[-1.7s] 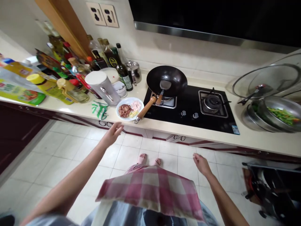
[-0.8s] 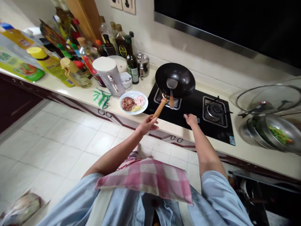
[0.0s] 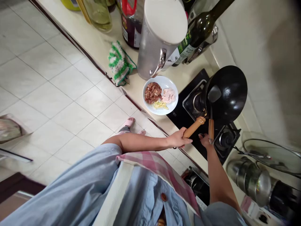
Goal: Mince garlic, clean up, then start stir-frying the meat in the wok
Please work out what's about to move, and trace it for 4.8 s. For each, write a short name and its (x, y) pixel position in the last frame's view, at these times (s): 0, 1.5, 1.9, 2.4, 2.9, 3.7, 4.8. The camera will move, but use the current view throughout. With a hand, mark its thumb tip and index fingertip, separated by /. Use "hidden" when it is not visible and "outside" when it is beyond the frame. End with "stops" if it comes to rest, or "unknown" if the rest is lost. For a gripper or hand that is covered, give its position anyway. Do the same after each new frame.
black wok with wooden handle: (226, 95) (226, 95) (226, 96) hidden hidden (223, 98) (220, 99)
right hand: (200, 135)/(203, 137) (200, 135)/(204, 135) (200, 135)/(204, 134) (200, 135)/(204, 134) (200, 135)/(204, 135) (200, 135)/(204, 134) (216, 139)/(218, 139)

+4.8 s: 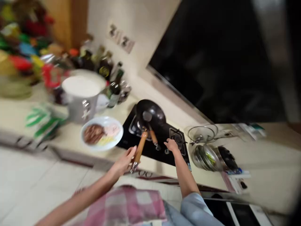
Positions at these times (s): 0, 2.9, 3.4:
left hand: (138, 146)/(138, 149) (135, 139)/(136, 144) (138, 142)/(136, 144)
right hand: (166, 142)/(168, 142) (280, 69)/(295, 53) (278, 72)/(296, 54)

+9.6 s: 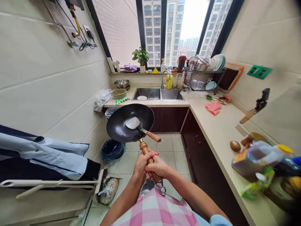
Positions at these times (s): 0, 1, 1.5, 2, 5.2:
black wok with wooden handle: (131, 122) (143, 85) (145, 86) (149, 85) (149, 84)
metal spatula with wooden handle: (142, 130) (147, 90) (149, 90) (151, 89) (153, 86)
chrome gooseneck faucet: (165, 72) (165, 72) (161, 72) (157, 71) (157, 71)
left hand: (155, 152)/(156, 155) (150, 96)/(148, 99) (152, 95)/(150, 97) (153, 93)/(152, 95) (150, 91)/(149, 93)
right hand: (147, 169)/(144, 160) (170, 76)/(173, 76) unknown

